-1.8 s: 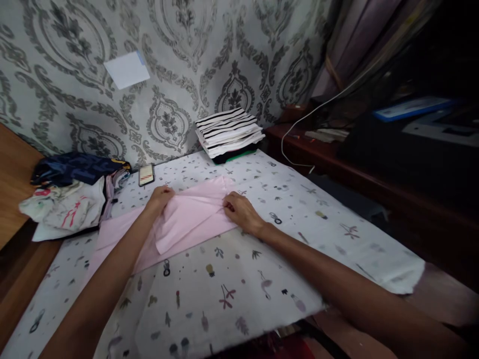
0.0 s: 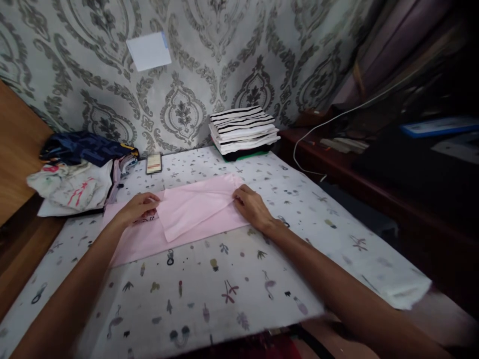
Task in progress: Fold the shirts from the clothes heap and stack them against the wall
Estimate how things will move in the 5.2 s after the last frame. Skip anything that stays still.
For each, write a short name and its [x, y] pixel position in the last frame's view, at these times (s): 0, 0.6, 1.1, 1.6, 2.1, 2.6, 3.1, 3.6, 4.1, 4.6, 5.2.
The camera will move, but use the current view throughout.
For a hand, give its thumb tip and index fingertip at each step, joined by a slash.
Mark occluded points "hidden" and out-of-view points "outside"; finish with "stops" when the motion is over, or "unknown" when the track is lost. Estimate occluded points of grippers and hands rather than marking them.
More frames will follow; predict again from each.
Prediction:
left hand: [162, 203]/[159, 202] [177, 233]/[179, 237] [189, 237]/[191, 241] [155, 211]/[157, 210] [161, 212]/[161, 210] [157, 210]/[158, 206] [162, 211]/[166, 206] [183, 232]/[186, 210] [135, 196]/[139, 194] [103, 216]/[104, 216] [108, 210]/[106, 212]
right hand: [238, 200]/[232, 200] [240, 195]/[235, 195] [241, 194]/[237, 194] [240, 194]/[236, 192] [189, 242]/[185, 241] [185, 240]/[183, 243] [190, 227]/[184, 218] [216, 212]/[220, 196] [216, 210]/[218, 199] [110, 279]/[114, 267] [99, 251]/[100, 251]

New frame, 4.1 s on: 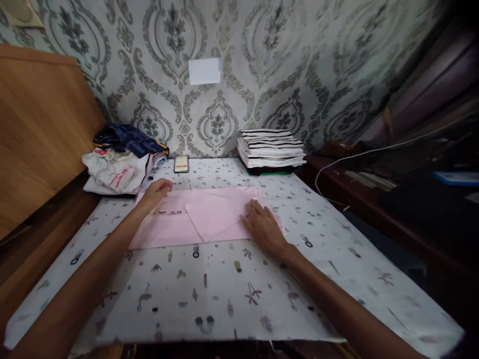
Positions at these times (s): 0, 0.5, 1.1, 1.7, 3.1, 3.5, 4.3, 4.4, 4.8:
pink shirt: [204, 214] [206, 215] [208, 214] [225, 212] stops
left hand: [169, 188]/[171, 187] [135, 201]/[135, 201] [141, 196]/[138, 197] [202, 182]/[200, 181] [213, 217]/[213, 204] [206, 232]/[209, 220] [206, 258]/[219, 248] [196, 234]/[206, 229] [188, 199]/[188, 192]
right hand: [241, 216]/[242, 207] [144, 258]/[146, 248] [134, 231]/[133, 231] [208, 224]/[212, 224] [224, 219]/[221, 212] [217, 207]/[215, 210] [209, 196]/[206, 191] [209, 195]/[208, 191] [197, 210]/[198, 200]

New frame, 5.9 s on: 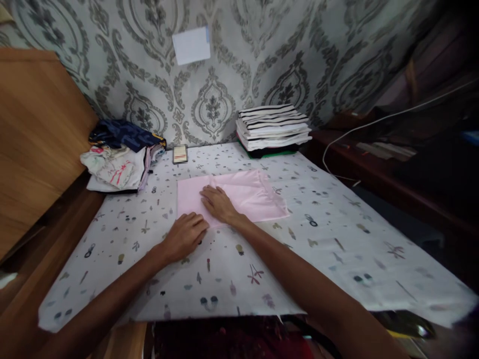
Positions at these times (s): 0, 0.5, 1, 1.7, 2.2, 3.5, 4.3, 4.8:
pink shirt: [229, 197] [229, 199] [228, 200] [227, 201] [263, 199] [253, 198] [254, 200] [255, 196]
left hand: [205, 227]/[204, 232] [179, 183]/[181, 182] [184, 180]/[182, 180] [189, 202]/[182, 202] [266, 182]/[263, 179] [237, 172]/[239, 169] [227, 165]/[227, 166] [240, 228]/[247, 230]
right hand: [203, 199]/[198, 194] [191, 213]/[189, 204] [187, 221]/[186, 207] [204, 187]/[202, 181] [240, 165]/[239, 159] [255, 181]/[248, 175] [249, 182]/[246, 176] [248, 183]/[245, 176]

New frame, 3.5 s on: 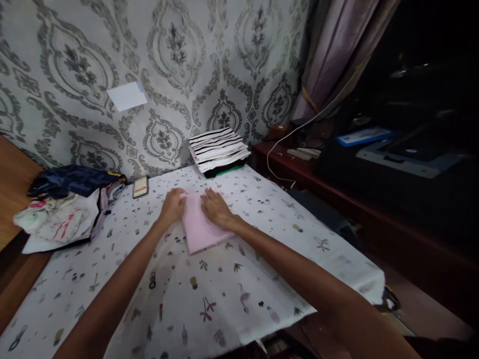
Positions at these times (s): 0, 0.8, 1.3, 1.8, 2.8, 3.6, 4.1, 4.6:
pink shirt: [206, 221] [206, 219] [202, 218] [201, 219] [184, 224] [212, 126] [212, 134] [206, 132]
left hand: [186, 199]/[188, 196] [180, 193]/[181, 194] [189, 258]/[199, 257] [186, 269]/[196, 266] [169, 231]/[166, 231] [196, 131]/[190, 126] [199, 140]/[196, 139] [128, 187]/[134, 186]
right hand: [204, 205]/[200, 199] [200, 206]/[200, 200] [200, 207]/[199, 200] [200, 207]/[200, 200] [200, 202]/[201, 203] [232, 126]/[230, 124] [228, 130]/[230, 127] [206, 143]/[206, 146]

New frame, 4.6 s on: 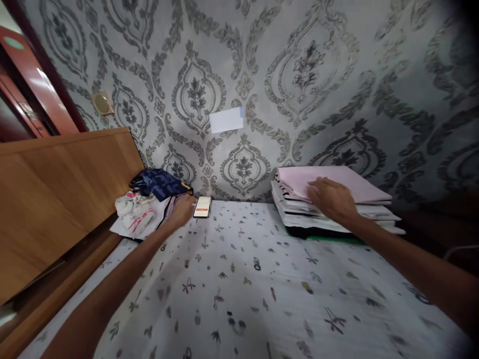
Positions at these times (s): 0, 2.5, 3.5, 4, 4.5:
pink shirt: [331, 183] [315, 191] stops
white T-shirt with plaid letters: hidden [140, 285] [262, 259] outside outside
left hand: [193, 207]/[197, 207] [124, 241]/[123, 243] [145, 318]/[155, 312] [43, 286]/[65, 270] [123, 242]/[132, 233]
right hand: [308, 188]/[304, 190] [168, 282]/[178, 251] unknown

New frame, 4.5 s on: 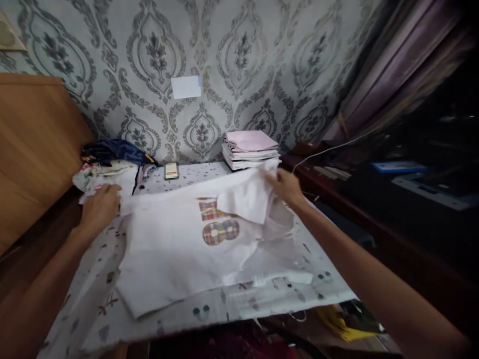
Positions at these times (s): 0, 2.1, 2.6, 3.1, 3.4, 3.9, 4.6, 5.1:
white T-shirt with plaid letters: [210, 239] [197, 241] [206, 243] [203, 249] [207, 251] [201, 243] stops
right hand: [265, 173]/[270, 176] [287, 228]/[293, 232] [296, 285]/[293, 281] [312, 314]/[319, 321] [284, 255]/[278, 252] [212, 231]/[206, 221] stops

